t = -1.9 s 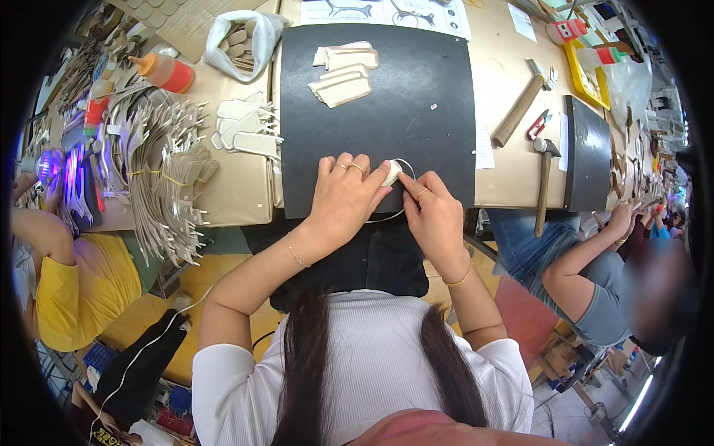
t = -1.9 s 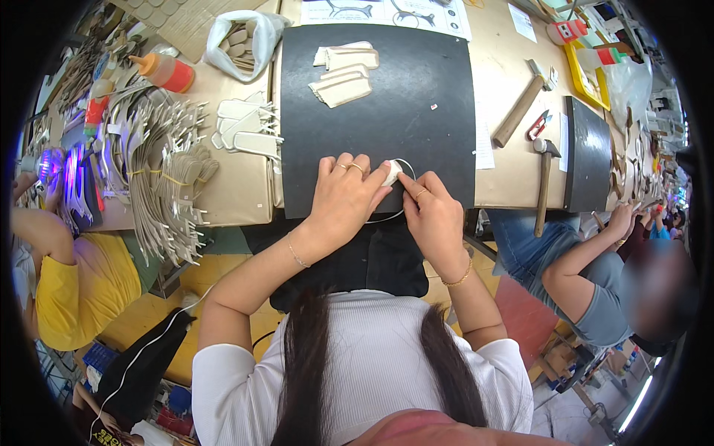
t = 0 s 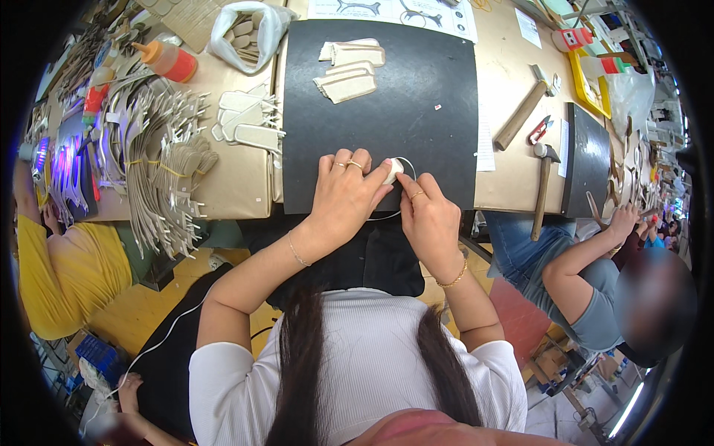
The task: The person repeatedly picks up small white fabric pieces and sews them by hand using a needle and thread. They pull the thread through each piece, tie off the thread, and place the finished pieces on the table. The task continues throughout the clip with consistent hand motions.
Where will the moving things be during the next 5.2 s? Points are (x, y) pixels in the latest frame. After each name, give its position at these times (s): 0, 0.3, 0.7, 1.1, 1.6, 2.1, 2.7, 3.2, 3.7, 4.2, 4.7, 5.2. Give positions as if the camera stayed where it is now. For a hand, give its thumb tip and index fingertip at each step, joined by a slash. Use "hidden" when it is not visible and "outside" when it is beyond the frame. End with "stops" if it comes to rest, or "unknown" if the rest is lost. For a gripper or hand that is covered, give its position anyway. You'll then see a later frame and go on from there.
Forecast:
long thin white tape: (394, 215) (395, 214) (393, 215) (396, 214) (395, 214) (396, 215) (394, 214) (398, 209) (394, 216) (399, 209) (404, 203) (399, 180)
small dark thread snips: hidden (414, 193) (416, 194) (418, 195) (415, 198) (415, 197) (411, 197) (430, 197) (427, 197) (423, 196) (529, 185) hidden
right hand: (404, 194)/(401, 175) (407, 192)/(403, 173) (404, 193)/(398, 175) (409, 191)/(406, 172) (408, 188)/(404, 171) (405, 190)/(401, 173) (404, 189)/(401, 173) (421, 183)/(422, 166) (403, 194)/(401, 178) (417, 186)/(414, 169) (516, 166)/(533, 156) (530, 146)/(523, 151)

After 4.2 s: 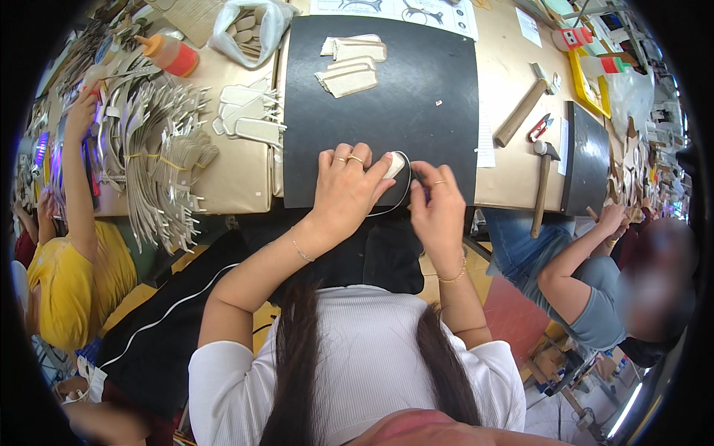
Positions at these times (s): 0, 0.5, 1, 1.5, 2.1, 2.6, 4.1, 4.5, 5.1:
cream fabric piece with rounded end: (392, 164) (393, 161) (384, 165) (380, 168) (367, 183) (365, 183) (374, 178) stops
long thin white tape: (400, 205) (405, 198) (400, 176) (393, 169) (373, 198) (378, 204) (370, 218) (362, 220) (358, 223)
small dark thread snips: (424, 192) (529, 182) hidden hidden (401, 169) hidden hidden hidden hidden
right hand: (417, 182)/(414, 164) (516, 163)/(532, 153) (529, 144)/(522, 149) (446, 131)/(446, 127) (377, 168)/(385, 151) (391, 178)/(379, 160) (389, 160)/(397, 161) (387, 169)/(386, 159) (386, 198)/(378, 170)

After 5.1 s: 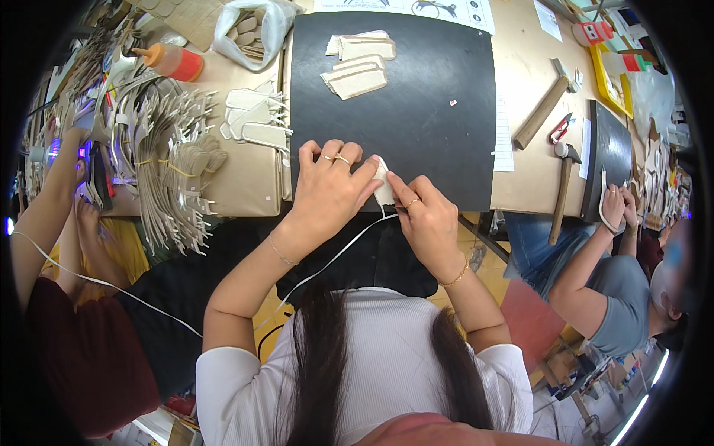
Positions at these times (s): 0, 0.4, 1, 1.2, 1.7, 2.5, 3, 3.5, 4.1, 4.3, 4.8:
cream fabric piece with rounded end: (383, 183) (381, 181) (383, 182) (383, 182) (383, 182) (382, 154) (381, 154) (257, 92) (244, 117) (241, 123) (231, 146)
long thin white tape: (369, 227) (365, 228) (373, 255) (373, 256) (371, 240) (363, 213) (364, 236) (370, 232) (377, 188) (413, 139) (395, 148)
small dark thread snips: hidden hidden hidden hidden hidden (414, 203) (412, 194) (450, 195) (511, 194) (530, 193) (550, 191)
left hand: (374, 183)/(375, 161) (372, 183)/(375, 161) (372, 186)/(378, 163) (373, 185)/(379, 164) (376, 180)/(373, 152) (372, 153)/(365, 134) (371, 154)/(364, 136) (253, 92)/(248, 68) (446, 90)/(431, 31) (446, 153)/(436, 93) (138, 135)/(107, 125)
right hand: (399, 202)/(390, 173) (395, 202)/(386, 173) (406, 219)/(399, 198) (409, 223)/(399, 199) (401, 234)/(409, 195) (399, 208)/(400, 178) (394, 194)/(392, 171) (424, 186)/(428, 163) (518, 151)/(530, 134) (551, 155)/(555, 140) (573, 160)/(575, 148)

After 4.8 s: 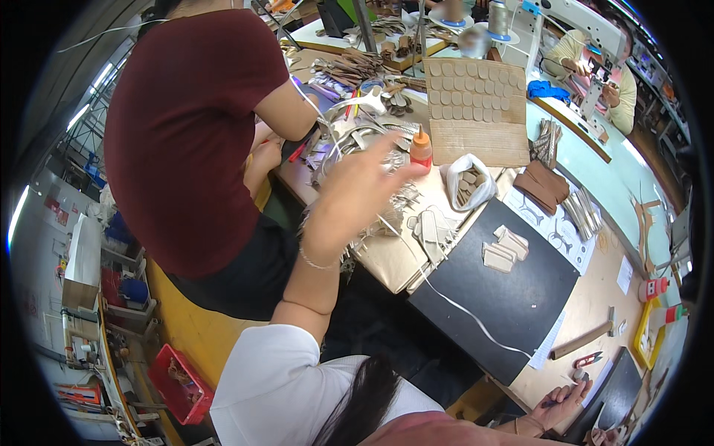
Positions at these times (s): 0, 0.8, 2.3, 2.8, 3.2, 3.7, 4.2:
long thin white tape: (474, 319) (522, 297) (98, 165) (82, 154) (447, 370) (419, 339) (495, 341)
left hand: (418, 182)/(394, 148) outside (434, 314)/(460, 314) (435, 321)/(460, 322) (429, 324)/(463, 329) (459, 268)/(487, 238) (383, 208)/(398, 188)
right hand: (583, 383)/(589, 376) (569, 365)/(582, 356) unknown

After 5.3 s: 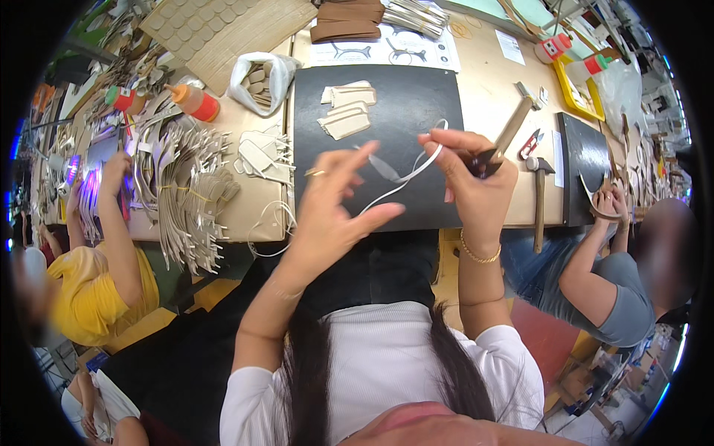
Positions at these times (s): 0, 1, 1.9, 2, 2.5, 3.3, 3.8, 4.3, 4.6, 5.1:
cream fabric piece with rounded end: (348, 126) (348, 126) (360, 164) (355, 166) (358, 170) (361, 171) (364, 173) (366, 175) (367, 182) (372, 183)
long thin white tape: (404, 180) (418, 221) (392, 206) (389, 206) (393, 205) (397, 203) (390, 203) (383, 229) (383, 231) (391, 174)
small dark thread snips: (477, 163) (419, 192) (408, 157) (397, 157) (369, 154) (407, 162) (398, 164) (396, 196) (393, 198) (406, 182)
left hand: (379, 206)/(370, 163) (383, 195)/(379, 201) (357, 187)/(356, 164) (361, 202)/(355, 174) (365, 211)/(356, 181) (363, 207)/(356, 177) (352, 190)/(373, 162) (356, 187)/(376, 162) (354, 179)/(380, 163) (366, 190)/(368, 166)
right hand: (431, 155)/(433, 134) (388, 206)/(385, 189) (382, 157)/(385, 166) (371, 156)/(376, 166) (352, 161)/(364, 164) (384, 161)/(400, 165) (386, 165)/(397, 163) (404, 192)/(385, 170) (405, 195)/(386, 173) (391, 180)/(395, 170)

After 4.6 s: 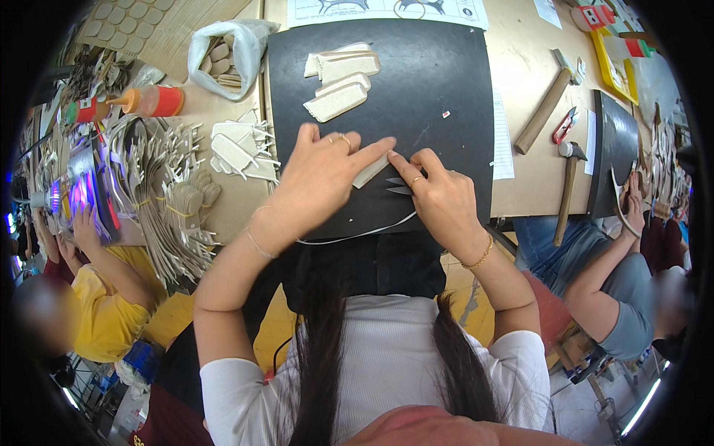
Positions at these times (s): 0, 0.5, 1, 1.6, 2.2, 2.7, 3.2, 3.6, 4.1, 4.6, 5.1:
cream fabric piece with rounded end: (370, 169) (377, 172) (379, 171) (379, 170) (379, 170) (381, 171) (381, 171) (379, 169) (382, 174) (375, 177) (362, 192)
long thin white tape: (390, 226) (400, 158) (425, 178) (430, 216) (397, 144) (395, 155) (391, 161) (372, 259) (373, 259) (416, 192) (376, 264)
small dark thread snips: (403, 186) (419, 168) (545, 207) (472, 236) (423, 144) (427, 169) (409, 196) (394, 196) (403, 210) (439, 200) (410, 207)
left hand: (354, 166)/(386, 145) (370, 178)/(372, 150) (370, 175)/(374, 147) (372, 175)/(374, 144) (376, 178)/(369, 148) (377, 180)/(368, 149) (377, 180)/(369, 150) (376, 177)/(368, 150) (376, 142)/(358, 134) (369, 170)/(358, 152) (352, 184)/(336, 168)
right hand: (417, 181)/(394, 156) (401, 166)/(405, 152) (514, 189)/(523, 177) (462, 276)/(469, 265) (409, 147)/(422, 138) (407, 165)/(410, 153) (413, 197)/(399, 167) (408, 196)/(393, 168) (413, 208)/(401, 180) (417, 206)/(426, 173) (404, 209)/(406, 178)

